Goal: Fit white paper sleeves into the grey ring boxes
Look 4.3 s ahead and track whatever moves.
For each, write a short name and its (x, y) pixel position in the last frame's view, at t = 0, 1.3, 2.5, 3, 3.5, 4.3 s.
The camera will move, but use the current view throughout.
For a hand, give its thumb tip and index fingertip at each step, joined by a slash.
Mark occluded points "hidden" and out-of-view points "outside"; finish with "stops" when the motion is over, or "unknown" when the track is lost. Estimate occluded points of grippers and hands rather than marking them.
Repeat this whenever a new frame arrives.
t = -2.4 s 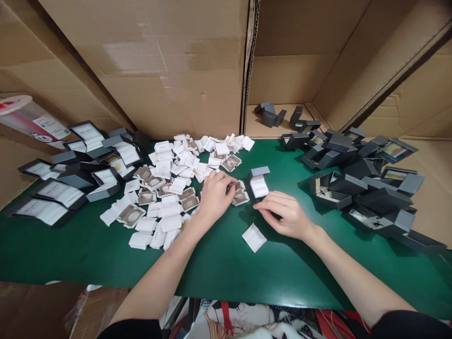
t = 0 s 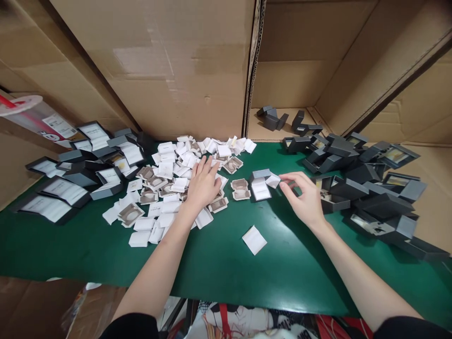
grey ring box: (261, 186) (261, 186) (260, 186) (261, 196) (264, 197) (268, 203)
white paper sleeve: hidden hidden (265, 188) (265, 199) stops
left hand: (218, 177)/(219, 163) (218, 176)/(224, 168) (255, 199)/(262, 184) (260, 207)/(255, 195) (261, 215)/(259, 186) (265, 217)/(267, 188)
right hand: (282, 184)/(279, 179) (273, 193)/(267, 191) (272, 189)/(269, 189) (269, 195)/(262, 191) (271, 193)/(269, 187) (269, 191)/(270, 183)

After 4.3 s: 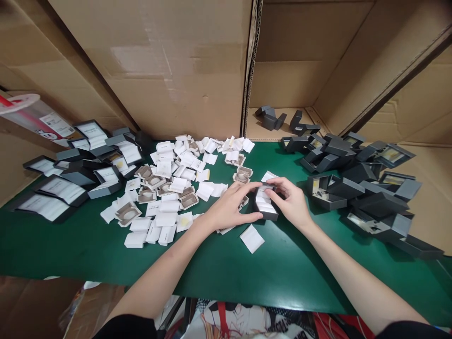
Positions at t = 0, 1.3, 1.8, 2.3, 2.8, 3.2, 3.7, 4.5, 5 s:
grey ring box: (266, 202) (267, 206) (267, 206) (266, 209) stops
white paper sleeve: (263, 196) (264, 197) (265, 197) (264, 202) (263, 205) stops
small white paper sleeve: hidden hidden hidden hidden (225, 189) (229, 189) (228, 180) (231, 180) (238, 176)
left hand: (262, 216)/(264, 187) (265, 223)/(266, 204) (263, 223)/(264, 203) (215, 187)/(223, 174) (218, 191)/(229, 180) (223, 187)/(231, 179) (220, 178)/(224, 171) (219, 187)/(227, 183) (220, 185)/(226, 180)
right hand: (267, 190)/(267, 182) (265, 197)/(262, 187) (264, 196)/(259, 187) (264, 199)/(259, 190) stops

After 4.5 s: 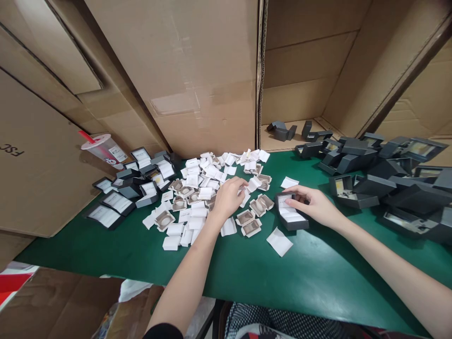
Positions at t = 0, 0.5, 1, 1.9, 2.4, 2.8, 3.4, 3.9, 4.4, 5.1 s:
grey ring box: (292, 211) (292, 211) (292, 212) (283, 216) (283, 217) (242, 193) (118, 225) (115, 215) stops
white paper sleeve: (285, 201) (285, 201) (285, 202) (281, 213) (282, 214) (240, 188) (96, 219) (87, 214) hidden hidden
left hand: (242, 192)/(249, 188) (243, 189)/(248, 184) (227, 185)/(229, 176) (284, 206)/(279, 207) (279, 210)/(280, 204) (230, 191)/(234, 181) (118, 234)/(97, 230) (160, 226)/(144, 214) (225, 209)/(229, 201) (249, 197)/(250, 191)
right hand: (286, 199)/(282, 195) (286, 200)/(282, 195) (286, 200)/(282, 194) (283, 204)/(281, 195) (281, 207)/(283, 202) (293, 198)/(290, 191) (292, 202)/(290, 199) (295, 197)/(293, 197) (296, 188)/(290, 188) (305, 157)/(298, 154)

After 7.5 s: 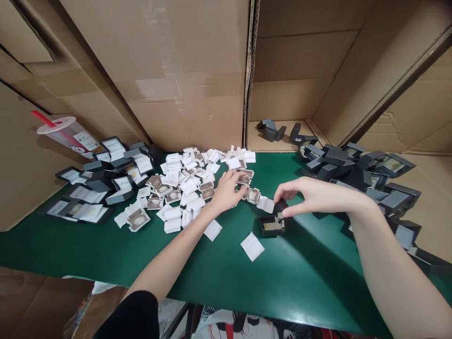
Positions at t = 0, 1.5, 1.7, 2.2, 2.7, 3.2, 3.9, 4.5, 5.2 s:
grey ring box: (274, 221) (262, 192) (262, 192) (262, 192) (262, 192) (262, 192) (262, 192) (266, 190) (269, 189)
white ring slot insert: (250, 195) (252, 180) (254, 180) (244, 186) (243, 187) (245, 187) (256, 184) (260, 207) (275, 217)
left hand: (245, 186)/(248, 176) (246, 170)/(247, 173) (247, 171)/(252, 167) (232, 164)/(252, 183) (231, 166)/(248, 179) (235, 168)/(252, 184) (253, 176)/(254, 175) (239, 191)/(247, 197) (251, 197)/(268, 194)
right hand: (282, 211)/(277, 205) (258, 189)/(250, 174) (257, 189)/(251, 172) (246, 196)/(242, 180) (245, 196)/(240, 183) (246, 195)/(242, 176) (263, 188)/(252, 175) (266, 209)/(263, 206) (253, 237)/(247, 244)

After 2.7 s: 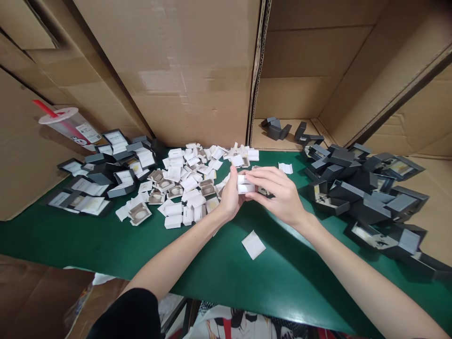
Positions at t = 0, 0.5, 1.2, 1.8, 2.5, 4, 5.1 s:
square white paper sleeve: (254, 245) (254, 245) (254, 245) (254, 245) (252, 247) (262, 182) (265, 176)
white ring slot insert: (246, 185) (248, 184) (259, 182) (263, 206) (277, 216) stops
left hand: (235, 162)/(251, 177) (239, 165)/(255, 181) (257, 174)/(258, 173) (241, 188)/(250, 195) (254, 195)/(271, 192) (258, 178)/(258, 178) (264, 194)/(257, 169)
right hand: (248, 193)/(244, 180) (249, 193)/(245, 173) (267, 186)/(256, 173) (269, 207)/(266, 205) (255, 235)/(248, 242) (264, 181)/(265, 181) (279, 173)/(270, 176)

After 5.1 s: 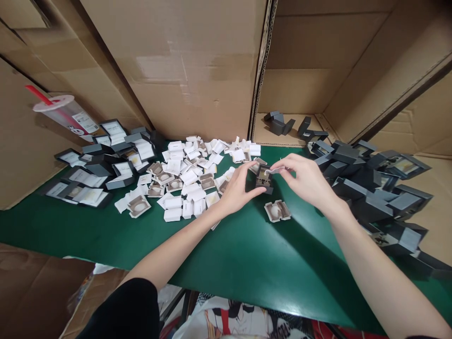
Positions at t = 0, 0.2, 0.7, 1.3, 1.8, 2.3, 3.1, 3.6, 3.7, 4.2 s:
square white paper sleeve: (267, 170) (268, 181) (265, 187) (265, 186) (262, 181) stops
left hand: (265, 189)/(259, 164) (265, 192)/(259, 161) (263, 197)/(261, 163) (266, 200)/(262, 164) stops
right hand: (281, 169)/(271, 171) (284, 178)/(266, 183) (268, 183)/(257, 182) (270, 180)/(262, 184) (268, 174)/(263, 174) (268, 182)/(268, 180) (268, 184)/(267, 182) (268, 184)/(268, 179) stops

